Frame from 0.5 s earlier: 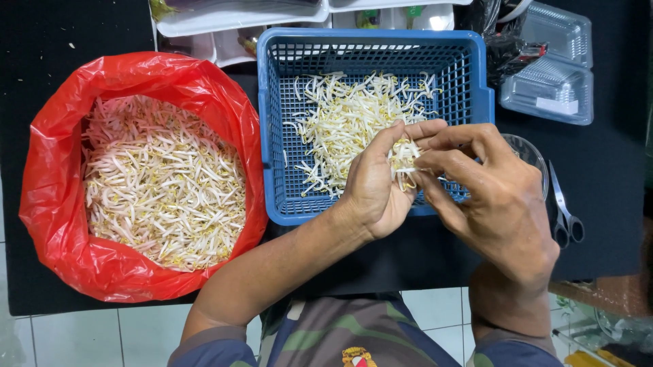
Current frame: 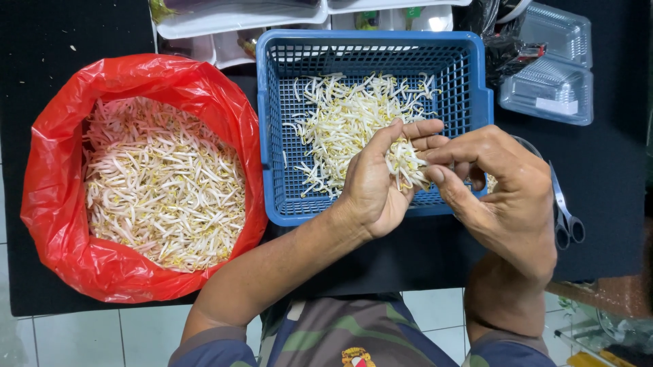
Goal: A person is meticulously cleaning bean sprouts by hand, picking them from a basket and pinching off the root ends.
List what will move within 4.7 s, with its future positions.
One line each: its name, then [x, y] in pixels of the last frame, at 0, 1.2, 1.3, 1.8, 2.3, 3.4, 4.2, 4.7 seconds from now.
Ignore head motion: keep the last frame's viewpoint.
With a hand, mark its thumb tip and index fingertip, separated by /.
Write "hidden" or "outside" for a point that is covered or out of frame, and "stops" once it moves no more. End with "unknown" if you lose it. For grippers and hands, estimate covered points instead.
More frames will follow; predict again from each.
left hand: [399, 121]/[437, 127] [439, 135]/[443, 131] [439, 135]/[444, 131] [435, 131]/[434, 136] [394, 117]/[439, 124] [415, 131]/[443, 128] stops
right hand: [429, 165]/[430, 161] [447, 130]/[454, 136] [445, 131]/[453, 137] [444, 137]/[445, 142] [529, 167]/[529, 190] [452, 159]/[458, 166] [435, 169]/[440, 159] [425, 161]/[434, 159]

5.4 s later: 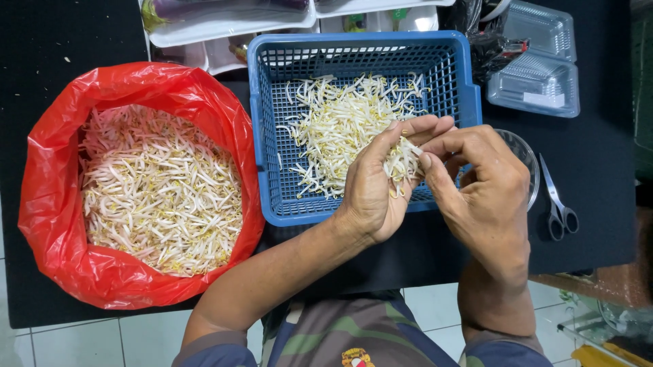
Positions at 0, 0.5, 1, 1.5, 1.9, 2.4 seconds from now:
handful of bean sprouts: [402, 162] [403, 167] [400, 152] [396, 151] [398, 153] [390, 152]
curved bean sprout with yellow tip: [414, 149] [440, 130] [446, 137] [446, 137] [453, 118] [435, 131]
left hand: [400, 124]/[433, 123] [420, 134]/[435, 122] [442, 141]/[453, 134] [441, 140]/[440, 142] [441, 141]/[446, 132] [429, 134]/[432, 135]
right hand: [426, 153]/[430, 157] [452, 139]/[457, 142] [453, 142]/[449, 147] [450, 127]/[457, 137] [475, 106]/[479, 115] [440, 132]/[441, 135]

